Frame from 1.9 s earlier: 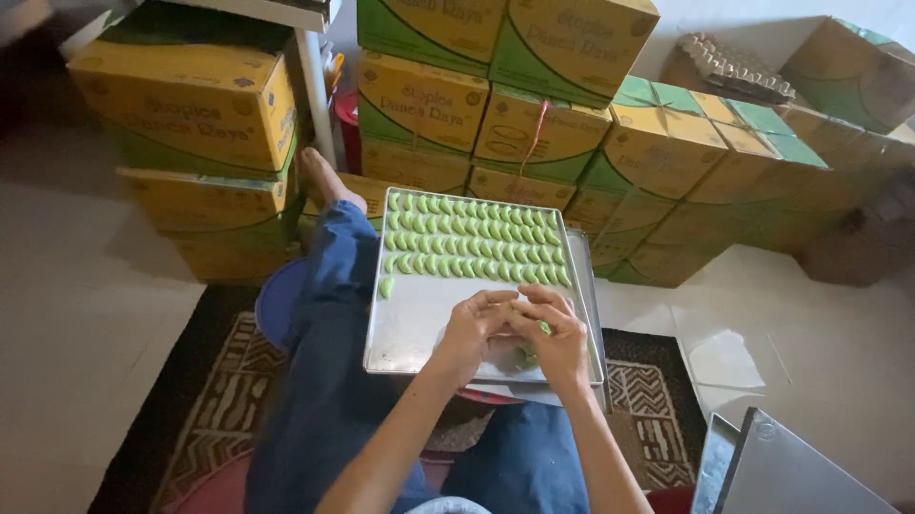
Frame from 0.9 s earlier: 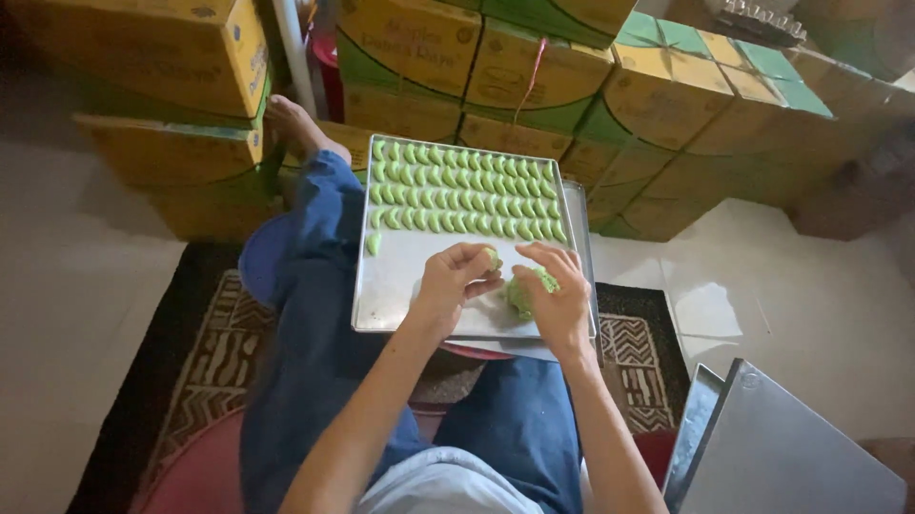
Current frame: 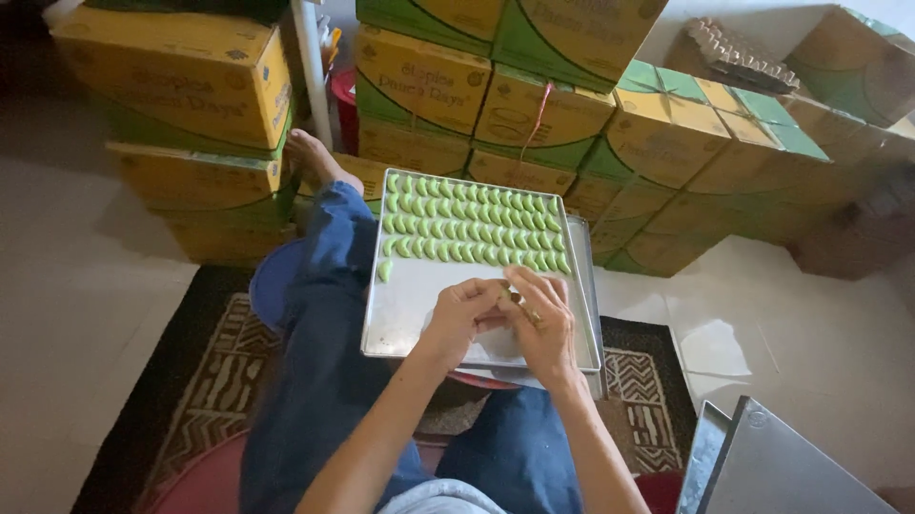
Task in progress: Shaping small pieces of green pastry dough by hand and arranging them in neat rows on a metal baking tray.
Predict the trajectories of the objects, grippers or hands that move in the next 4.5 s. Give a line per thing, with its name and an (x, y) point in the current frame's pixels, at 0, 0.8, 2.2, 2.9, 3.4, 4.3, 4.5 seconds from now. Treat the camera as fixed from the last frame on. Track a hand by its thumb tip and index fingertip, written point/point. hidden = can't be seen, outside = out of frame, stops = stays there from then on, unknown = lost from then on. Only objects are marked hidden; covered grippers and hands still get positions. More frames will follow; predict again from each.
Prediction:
small green dough piece: (508, 290) hidden hidden hidden (471, 318) stops
left hand: (501, 288)/(507, 291) (479, 259)/(511, 260) (423, 251)/(470, 240) (425, 249)/(470, 239) (439, 251)/(487, 243) (443, 253)/(489, 246) (446, 256)/(490, 251)
right hand: (499, 301)/(505, 275) (488, 306)/(489, 292) (461, 363)/(452, 299) (462, 375)/(457, 305) (469, 328)/(465, 300) (468, 325)/(466, 308) (473, 310)/(474, 294)

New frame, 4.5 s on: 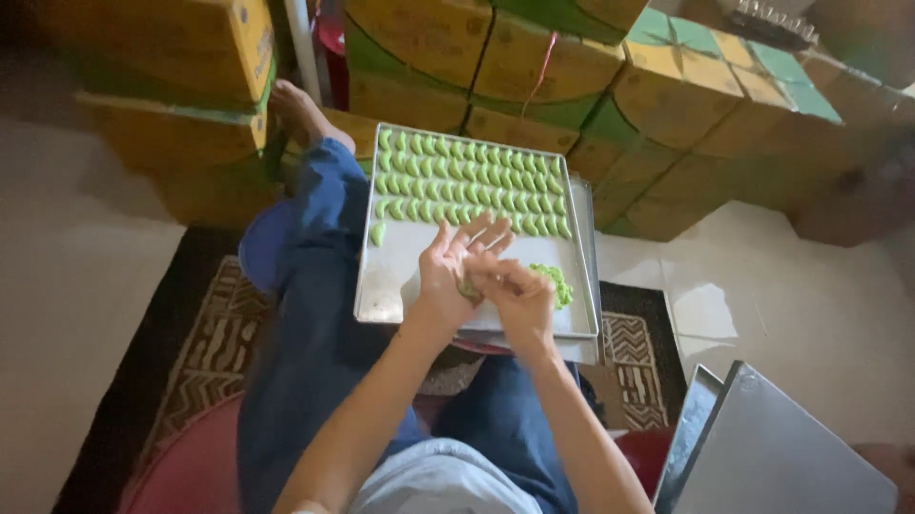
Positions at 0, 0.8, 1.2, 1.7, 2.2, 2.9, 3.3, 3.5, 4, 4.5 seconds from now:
small green dough piece: (467, 290) (461, 285) hidden hidden hidden hidden hidden hidden (478, 264) (483, 261)
left hand: (440, 218)/(485, 213) (442, 222)/(491, 213) (443, 223)/(492, 216) (427, 222)/(479, 208) (416, 215)/(471, 200) (424, 221)/(477, 208) (428, 225)/(480, 215) (433, 226)/(482, 216) (440, 217)/(481, 216) (471, 255)/(479, 259)
right hand: (468, 276)/(469, 259) (462, 287)/(465, 277) (461, 287)/(460, 273) (454, 323)/(444, 264) (464, 324)/(448, 264) (464, 316)/(442, 266) (453, 295)/(451, 284) (451, 294)/(453, 287) (480, 272)/(480, 258) (485, 267)/(483, 251)

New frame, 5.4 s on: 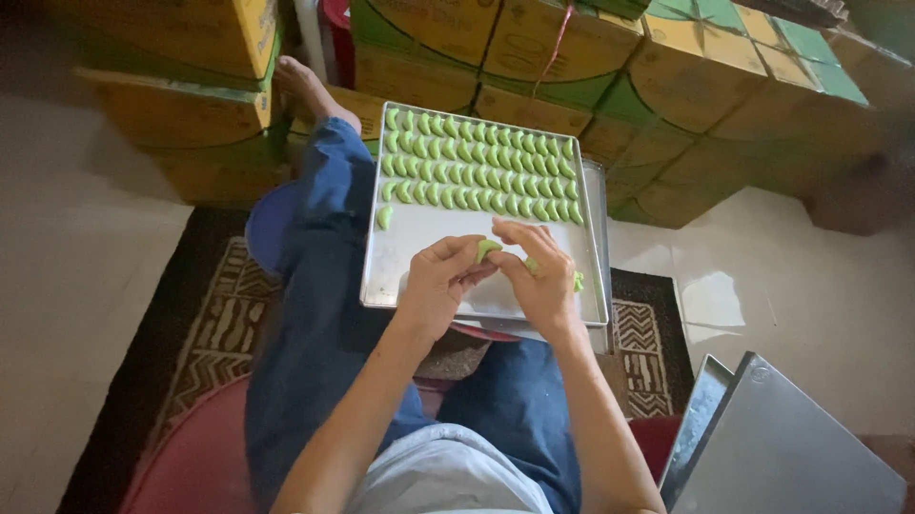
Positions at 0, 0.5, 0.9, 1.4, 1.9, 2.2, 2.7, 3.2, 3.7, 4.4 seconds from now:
small green dough piece: (488, 248) (485, 251) (479, 246) (421, 224) (393, 223) (395, 219) stops
left hand: (475, 246)/(486, 239) (476, 242)/(490, 244) (470, 246)/(482, 238) (448, 268)/(458, 262) (446, 275)/(455, 264) (447, 273)/(455, 265) (446, 272)/(454, 264) (447, 273)/(455, 264) (449, 272)/(454, 265) (524, 252)/(525, 242)
right hand: (489, 252)/(493, 228) (486, 254)/(485, 239) (481, 248)/(481, 235) (422, 225)/(420, 213) (396, 217)/(393, 211) (397, 217)/(395, 213) (404, 221)/(409, 214) (554, 242)/(548, 232) (546, 280)/(544, 282) (525, 266)/(523, 256)

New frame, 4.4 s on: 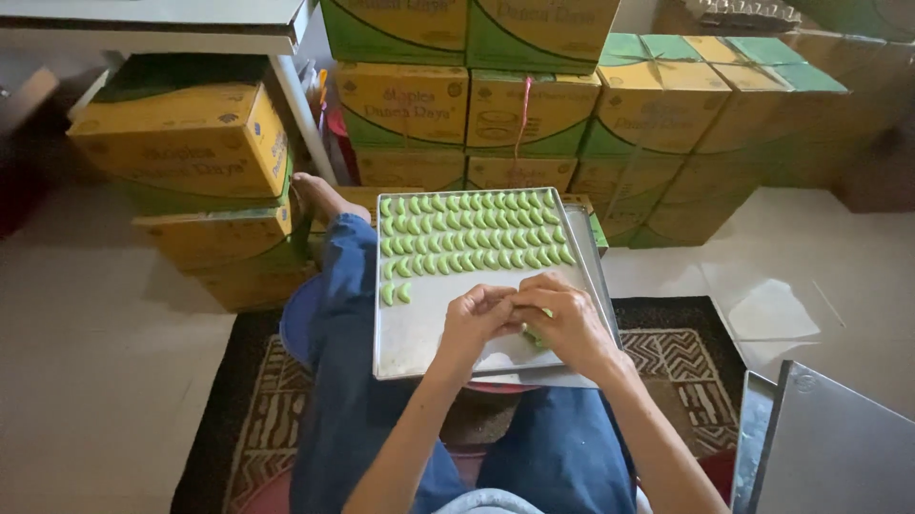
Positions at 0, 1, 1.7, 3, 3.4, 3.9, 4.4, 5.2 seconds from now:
left hand: (512, 301)/(514, 292) (503, 299)/(509, 291) (493, 293)/(501, 286) (491, 290)/(507, 303) (484, 287)/(512, 300) (486, 294)/(501, 307) (471, 282)/(504, 304) (413, 275)/(455, 255)
right hand: (514, 314)/(510, 305) (506, 303)/(506, 284) (529, 286)/(528, 281) (494, 307)/(487, 293) (495, 308)/(486, 291) (493, 307)/(485, 294) (491, 304)/(486, 290) (450, 378)/(434, 320)

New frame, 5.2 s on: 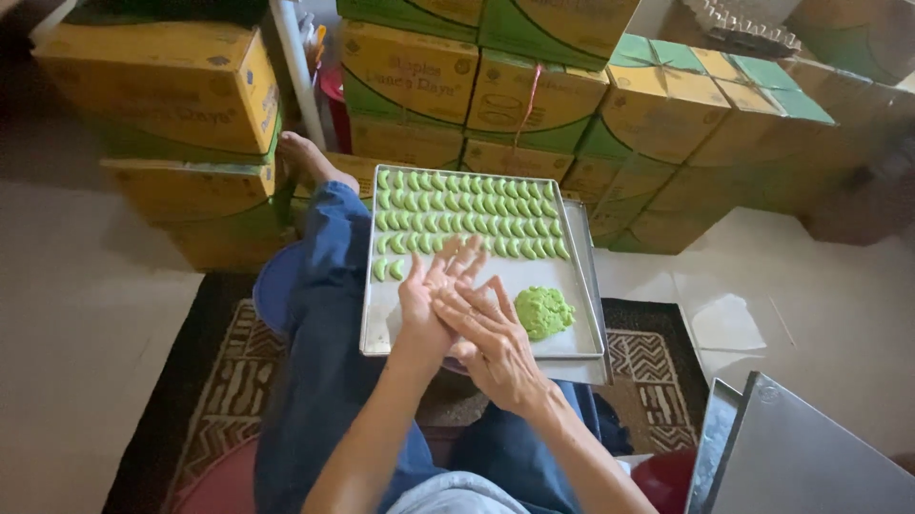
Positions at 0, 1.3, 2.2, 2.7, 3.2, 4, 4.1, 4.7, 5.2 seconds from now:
small green dough piece: hidden hidden (464, 296) (473, 288) (459, 268) (407, 270) stops
left hand: (411, 252)/(457, 236) (413, 253)/(459, 237) (434, 256)/(474, 250) (458, 277)/(472, 279) (438, 285)/(453, 278) (456, 312)/(464, 307) stops
right hand: (448, 361)/(433, 301) (454, 362)/(437, 307) (466, 298)/(463, 284) (477, 291)/(475, 275) (470, 262)/(466, 256) (409, 265)/(411, 256) (409, 264)/(410, 257) (439, 250)/(432, 233) (508, 318)/(492, 297)

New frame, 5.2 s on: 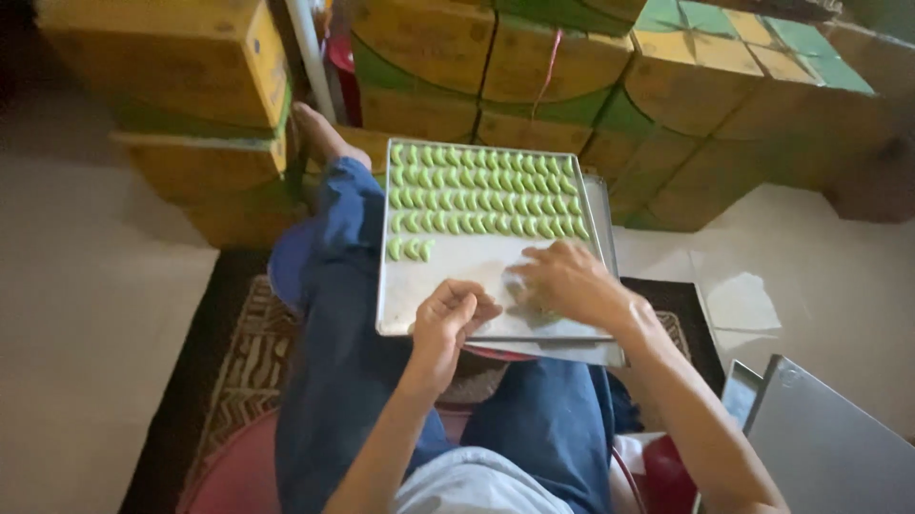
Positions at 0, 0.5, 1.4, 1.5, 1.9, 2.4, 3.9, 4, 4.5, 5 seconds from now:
large lump of green dough: (538, 294) (542, 298) (521, 285) (532, 283) (551, 288) (545, 286) (535, 284) stops
left hand: (474, 296)/(480, 292) (470, 296)/(476, 292) (471, 297)/(476, 291) (472, 296)/(477, 290) (475, 297)/(479, 292) (475, 296)/(480, 293) (483, 292)/(487, 283) (486, 272)/(491, 255) (437, 242)/(481, 226) (440, 244)/(488, 228)
right hand: (525, 299)/(510, 277) (527, 310)/(528, 292) (510, 267)/(508, 251) (521, 268)/(516, 257) (543, 280)/(543, 266) (542, 280)/(537, 261) (595, 267)/(599, 251) (560, 272)/(562, 260) (462, 298)/(460, 275) (469, 291)/(465, 271)

